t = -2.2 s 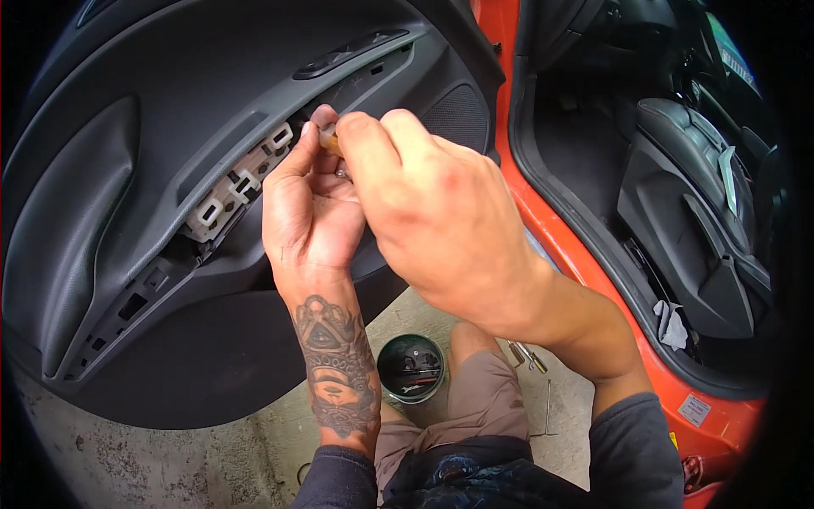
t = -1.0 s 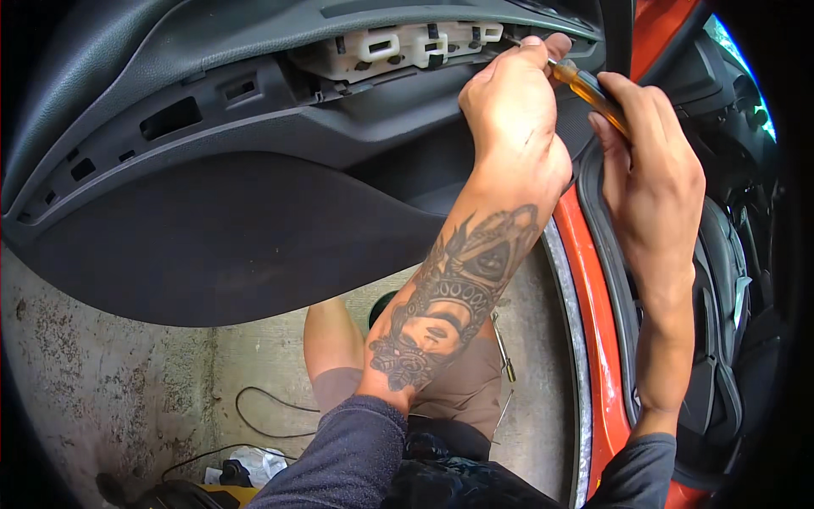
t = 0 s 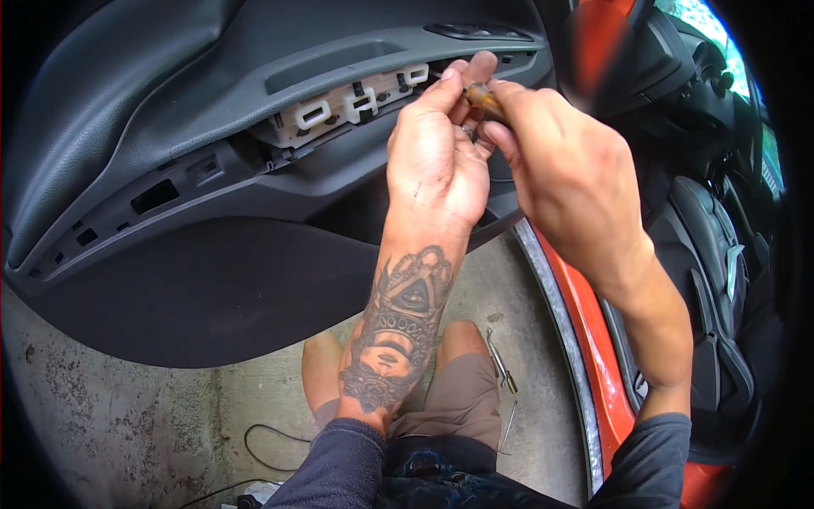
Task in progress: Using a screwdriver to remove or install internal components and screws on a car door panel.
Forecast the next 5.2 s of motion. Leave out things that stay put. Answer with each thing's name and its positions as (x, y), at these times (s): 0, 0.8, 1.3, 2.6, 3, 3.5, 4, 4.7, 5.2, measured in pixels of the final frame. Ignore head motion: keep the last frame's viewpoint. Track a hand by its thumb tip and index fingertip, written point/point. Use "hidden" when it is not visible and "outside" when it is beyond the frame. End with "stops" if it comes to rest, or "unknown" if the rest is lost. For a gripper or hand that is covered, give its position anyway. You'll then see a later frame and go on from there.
left hand: (445, 70)/(460, 60) (452, 75)/(468, 65) (463, 73)/(483, 66) (459, 73)/(476, 60) (459, 77)/(480, 70) (435, 67)/(468, 58) (409, 77)/(433, 64) (412, 79)/(443, 61) (445, 70)/(464, 62)
right hand: (504, 131)/(500, 93) (499, 127)/(508, 92) (510, 118)/(504, 139) (504, 91)/(500, 128) (489, 114)/(489, 121) (472, 92)/(462, 112) (458, 120)/(469, 105) (452, 125)/(467, 114) (506, 125)/(514, 99)

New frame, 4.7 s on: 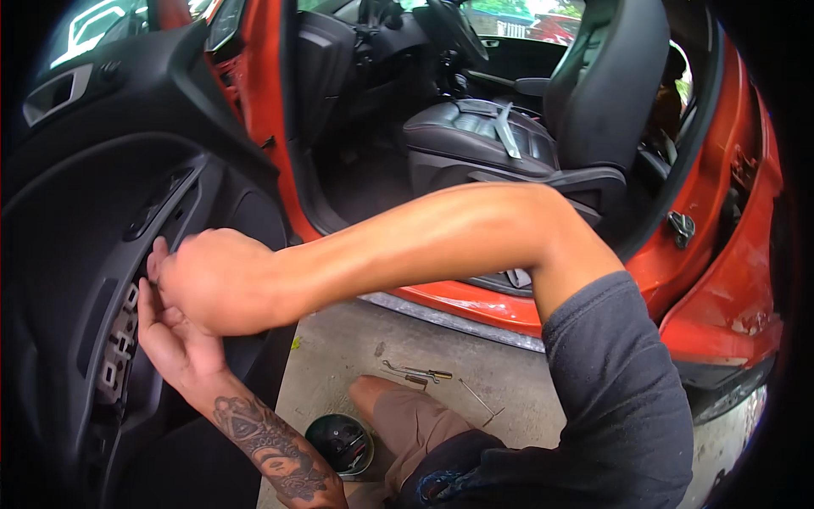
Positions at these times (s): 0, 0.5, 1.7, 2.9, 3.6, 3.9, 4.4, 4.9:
amber-handled screwdriver: hidden (171, 267) (187, 261) (194, 248) (178, 276) (169, 272) (177, 266) (179, 275)
left hand: (143, 280)/(152, 245) (152, 260)/(160, 238) (165, 248)/(173, 231) (176, 243)/(186, 223) (102, 304)/(100, 316) (132, 281)/(123, 325) (145, 335)/(124, 323) (144, 320)/(131, 306)
right hand: (174, 305)/(179, 284) (202, 270)/(192, 248) (210, 268)/(171, 242) (182, 265)/(198, 264) (211, 279)/(202, 263) (203, 271)/(188, 260) (209, 266)/(189, 244) (205, 283)/(188, 262)

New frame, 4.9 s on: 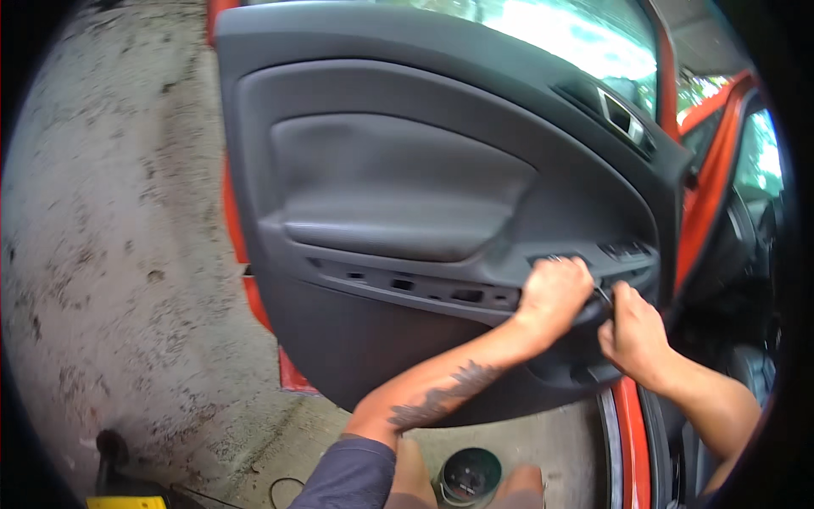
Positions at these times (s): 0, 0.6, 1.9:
left hand: (560, 291)/(566, 277) (561, 290)/(566, 275) (548, 291)/(548, 276)

